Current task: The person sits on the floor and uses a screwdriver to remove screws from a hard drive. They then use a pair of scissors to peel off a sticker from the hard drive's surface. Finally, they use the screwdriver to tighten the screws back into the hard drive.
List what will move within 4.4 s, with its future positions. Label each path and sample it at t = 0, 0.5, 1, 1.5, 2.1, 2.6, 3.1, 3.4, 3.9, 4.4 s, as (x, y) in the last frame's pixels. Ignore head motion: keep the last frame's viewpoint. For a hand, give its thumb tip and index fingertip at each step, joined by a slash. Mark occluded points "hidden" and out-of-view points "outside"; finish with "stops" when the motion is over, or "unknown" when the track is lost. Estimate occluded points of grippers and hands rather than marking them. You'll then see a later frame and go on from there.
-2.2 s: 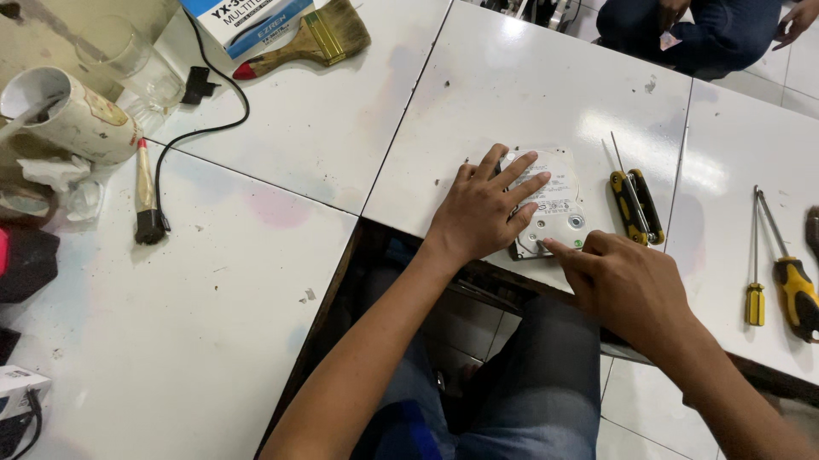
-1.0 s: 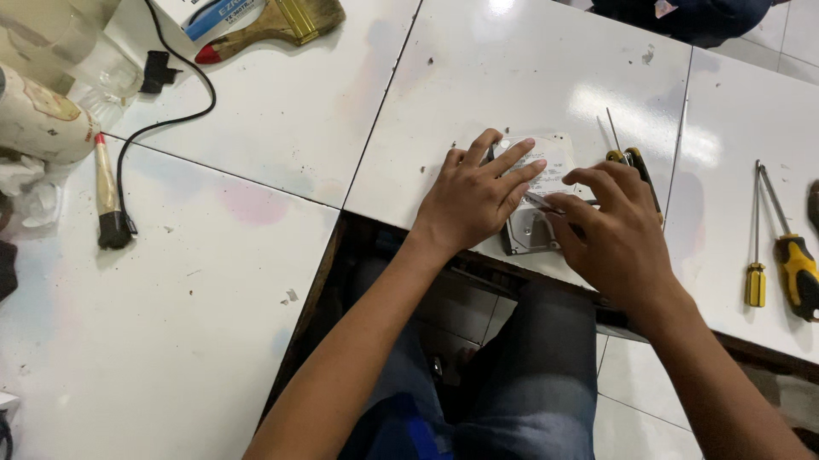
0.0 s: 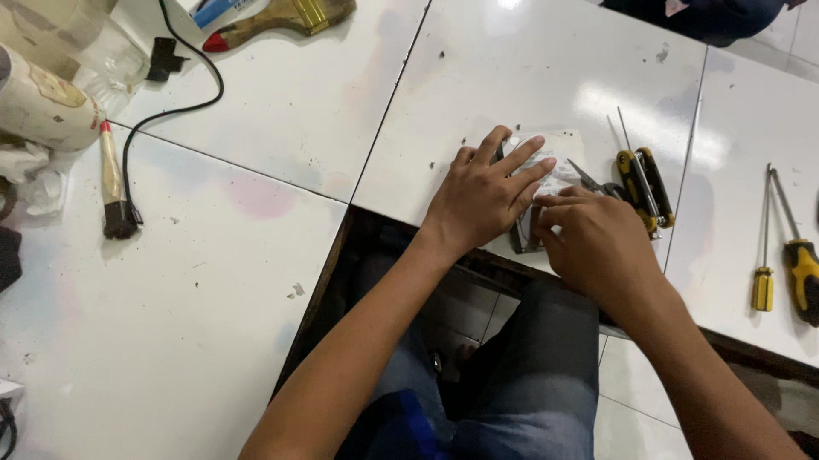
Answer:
right hand: (532, 230)/(539, 238) (534, 224)/(539, 230) (534, 227)/(539, 237) (548, 229)/(539, 224) (537, 236)/(529, 229) (553, 226)/(537, 229) (543, 224)/(534, 230) (544, 230)/(537, 237) (547, 225)/(534, 230) (551, 228)/(540, 228)

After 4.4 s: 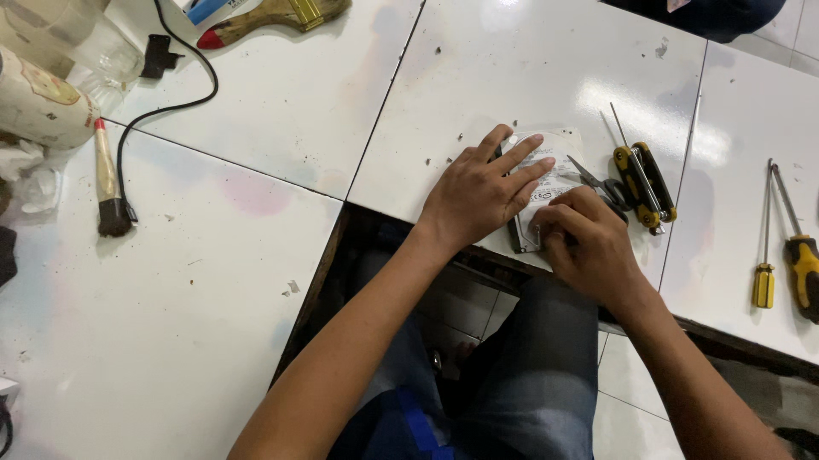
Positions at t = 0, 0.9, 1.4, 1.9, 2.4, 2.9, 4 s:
black-handled scissors: (603, 188) (603, 188) (603, 188) (603, 188) (603, 188) (603, 188) (582, 196)
silver hard drive: (544, 190) (547, 192) (549, 195) (551, 195) (549, 195) (551, 195) (559, 199)
left hand: (537, 182)/(551, 162) (536, 183)/(551, 160) (536, 184)/(551, 161) (535, 183)/(553, 161) (535, 183)/(552, 162) (536, 184)/(552, 165) (559, 173)/(550, 153)
right hand: (548, 225)/(536, 225) (538, 228)/(536, 231) (541, 225)/(539, 230) (564, 222)/(554, 221) (548, 242)/(533, 230) (573, 229)/(557, 216) (574, 184)/(590, 181)

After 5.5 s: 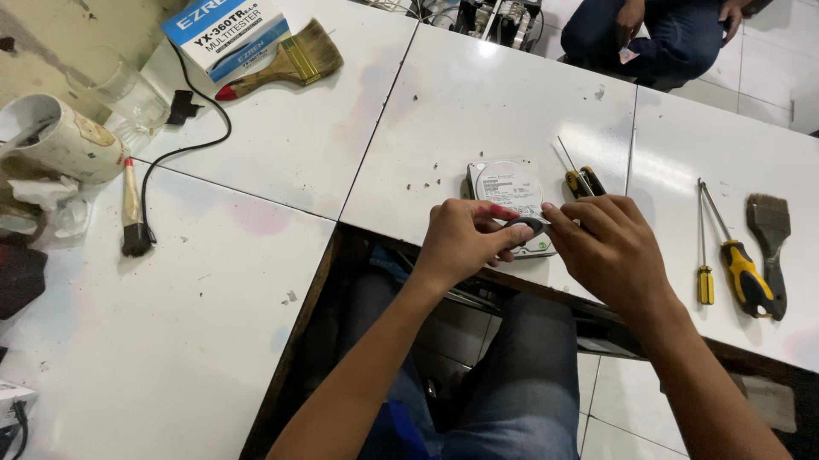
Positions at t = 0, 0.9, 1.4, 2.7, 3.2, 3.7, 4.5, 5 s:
black-handled scissors: (527, 226) (516, 227) (514, 227) (528, 179) (527, 180) (523, 178) stops
left hand: (532, 233)/(521, 225) (506, 276)/(494, 187) (500, 273)/(493, 185) (501, 235)/(499, 232) (510, 232)/(510, 237) (500, 238)/(502, 243) (504, 237)/(503, 235) (498, 235)/(498, 238)
right hand: (547, 222)/(543, 211) (528, 241)/(529, 238) (525, 244)/(527, 240) (534, 193)/(541, 190) (534, 191)/(542, 189) (531, 189)/(537, 188) stops

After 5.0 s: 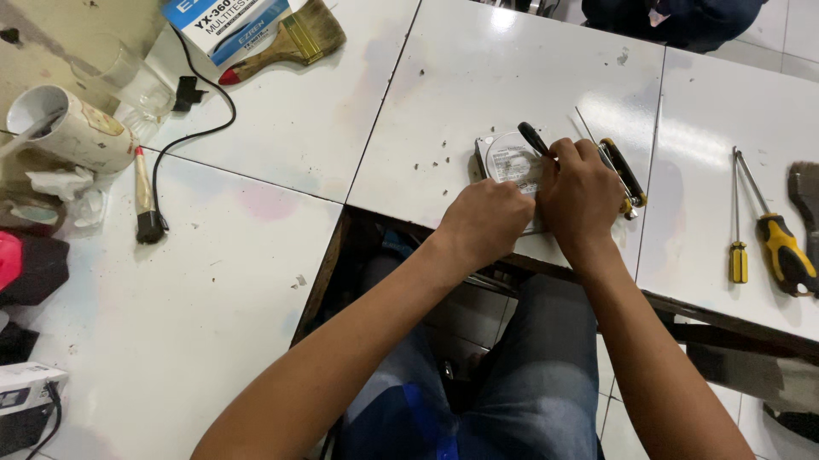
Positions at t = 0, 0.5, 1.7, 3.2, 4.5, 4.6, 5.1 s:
black-handled scissors: (540, 146) (541, 145) (540, 143) (522, 182) (521, 188) stops
left hand: (510, 213)/(510, 216) (510, 204)/(507, 206) (506, 201)/(496, 206) (515, 229)/(497, 176) (511, 223)/(499, 191) stops
right hand: (547, 160)/(555, 156) (547, 161)/(556, 158) (546, 159)/(555, 156) (533, 200)/(538, 199) (528, 207)/(526, 208) (529, 208)/(525, 208) (524, 204)/(519, 204)

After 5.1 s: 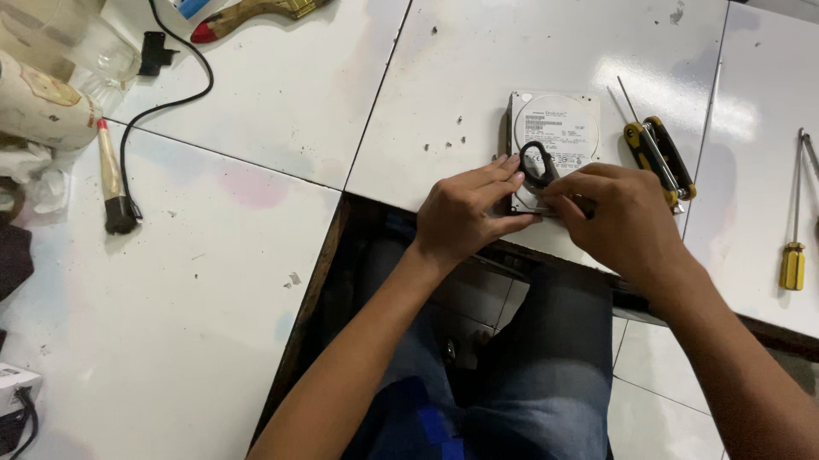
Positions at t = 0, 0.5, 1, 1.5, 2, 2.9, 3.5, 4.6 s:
black-handled scissors: (543, 174) (574, 171) (567, 164) (560, 161) (553, 152) (607, 119) (609, 138) (609, 138)
left hand: (533, 219)/(520, 178) (536, 221)/(521, 180) (534, 212)/(529, 189) (525, 175)/(516, 186) (529, 169)/(528, 181) (520, 167)/(529, 169) (537, 217)/(534, 89) (552, 216)/(552, 82)
right hand: (551, 195)/(545, 195) (580, 200)/(593, 163) (573, 189)/(580, 169) (572, 189)/(575, 165) (568, 188)/(569, 166) (551, 158)/(550, 159) (575, 159)/(581, 133) (608, 175)/(578, 155)

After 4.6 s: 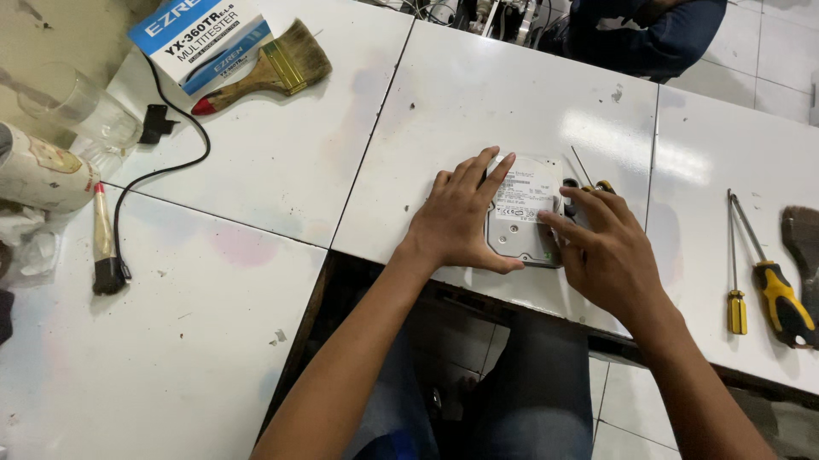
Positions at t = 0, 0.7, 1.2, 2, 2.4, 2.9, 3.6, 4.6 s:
left hand: (521, 271)/(514, 154) (523, 272)/(513, 150) (523, 285)/(511, 143) (496, 277)/(497, 138) (494, 277)/(499, 140) (494, 275)/(498, 140) (494, 279)/(503, 146) (492, 275)/(508, 147)
right hand: (568, 233)/(541, 215) (563, 222)/(534, 189) (536, 205)/(524, 166) (515, 281)/(496, 161) (505, 280)/(495, 165) (499, 278)/(490, 164) (573, 259)/(553, 233) (563, 281)/(554, 261)

